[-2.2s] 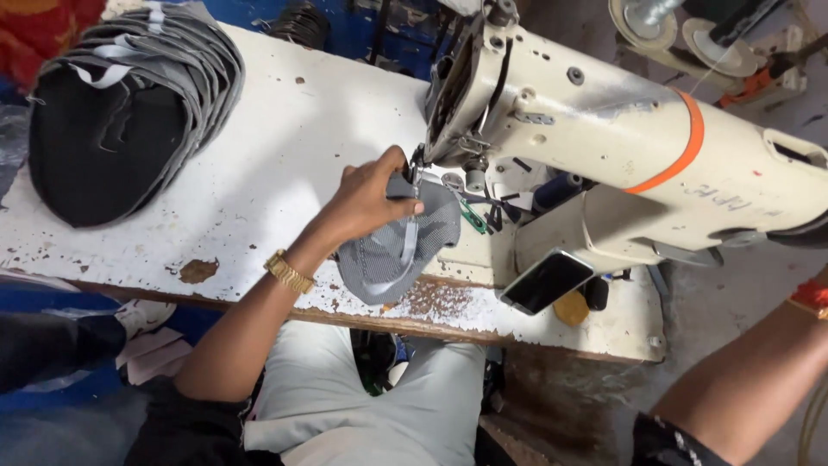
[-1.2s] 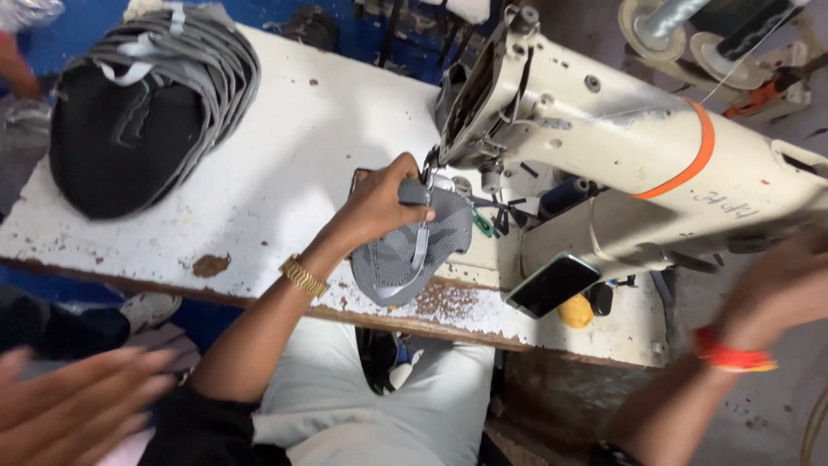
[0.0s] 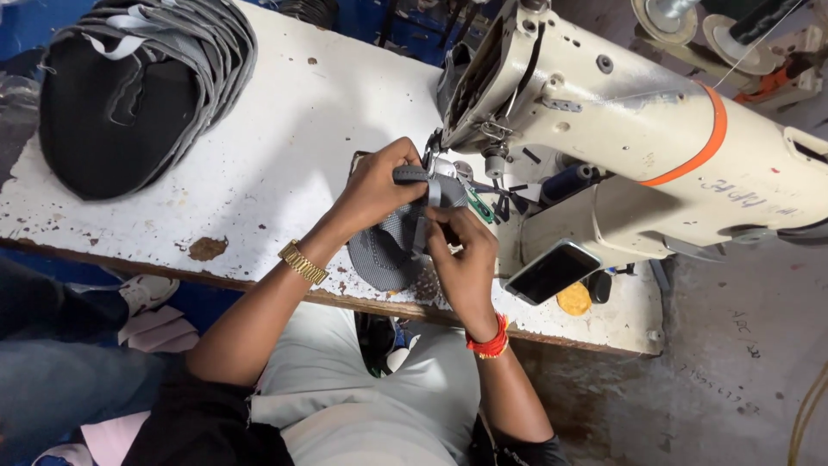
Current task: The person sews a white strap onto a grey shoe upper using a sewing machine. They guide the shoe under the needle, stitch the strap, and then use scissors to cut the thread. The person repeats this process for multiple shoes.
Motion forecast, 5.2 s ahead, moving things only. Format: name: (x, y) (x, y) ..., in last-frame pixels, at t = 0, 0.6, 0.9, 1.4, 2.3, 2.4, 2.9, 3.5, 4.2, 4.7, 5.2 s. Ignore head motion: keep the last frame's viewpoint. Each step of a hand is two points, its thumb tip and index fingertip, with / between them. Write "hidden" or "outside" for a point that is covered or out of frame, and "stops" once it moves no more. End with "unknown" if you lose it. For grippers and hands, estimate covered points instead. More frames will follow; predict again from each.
grey mesh shoe upper with white strap: (397, 236) (396, 237) (397, 240) (399, 231) (396, 227) (395, 228) (392, 230) (403, 226) (395, 214) stops
left hand: (423, 185)/(412, 173) (424, 188)/(416, 177) (426, 188)/(414, 178) (424, 180)/(412, 170) (421, 168)/(412, 159) (420, 168)/(411, 159) (414, 164)/(409, 154) (402, 212)/(403, 185) (408, 197)/(416, 168) (413, 192)/(419, 174) (416, 201)/(414, 165)
right hand: (434, 225)/(432, 214) (429, 224)/(430, 209) (428, 224)/(428, 207) (413, 249)/(427, 198) (432, 239)/(421, 182) (431, 240)/(421, 183) (430, 235)/(417, 177) (425, 225)/(424, 194) (423, 215)/(413, 194) (420, 219)/(414, 201) (431, 220)/(422, 183)

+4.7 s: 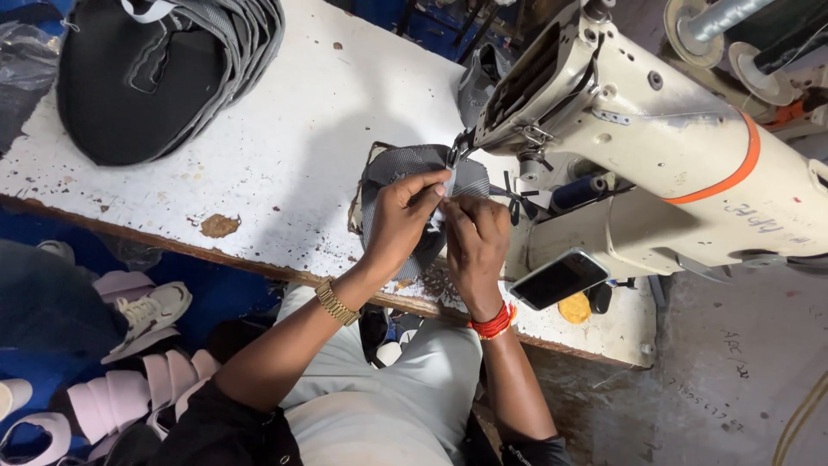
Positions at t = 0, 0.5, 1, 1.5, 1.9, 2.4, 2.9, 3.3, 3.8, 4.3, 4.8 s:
left hand: (441, 189)/(448, 172) (442, 198)/(443, 163) (438, 196)/(444, 164) (446, 187)/(444, 151) (445, 195)/(443, 147) (443, 196)/(442, 146) (440, 193)/(450, 147) (446, 185)/(456, 145) (450, 132)/(458, 109) (455, 139)/(464, 130) (457, 138)/(464, 126)
right hand: (448, 218)/(446, 199) (459, 219)/(454, 181) (440, 227)/(447, 182) (451, 210)/(452, 170) (457, 222)/(455, 172) (469, 228)/(450, 176) (451, 234)/(451, 172) (458, 229)/(452, 168) (464, 226)/(449, 167) stops

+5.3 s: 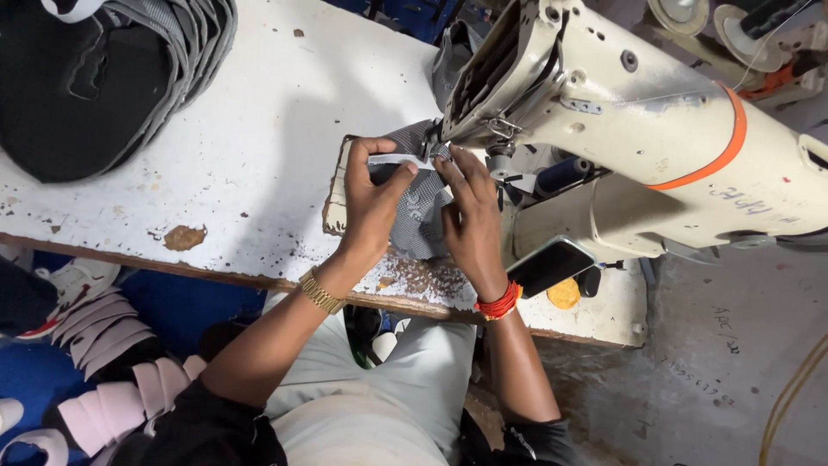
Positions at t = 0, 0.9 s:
left hand: (414, 167)/(393, 148) (401, 139)/(414, 121)

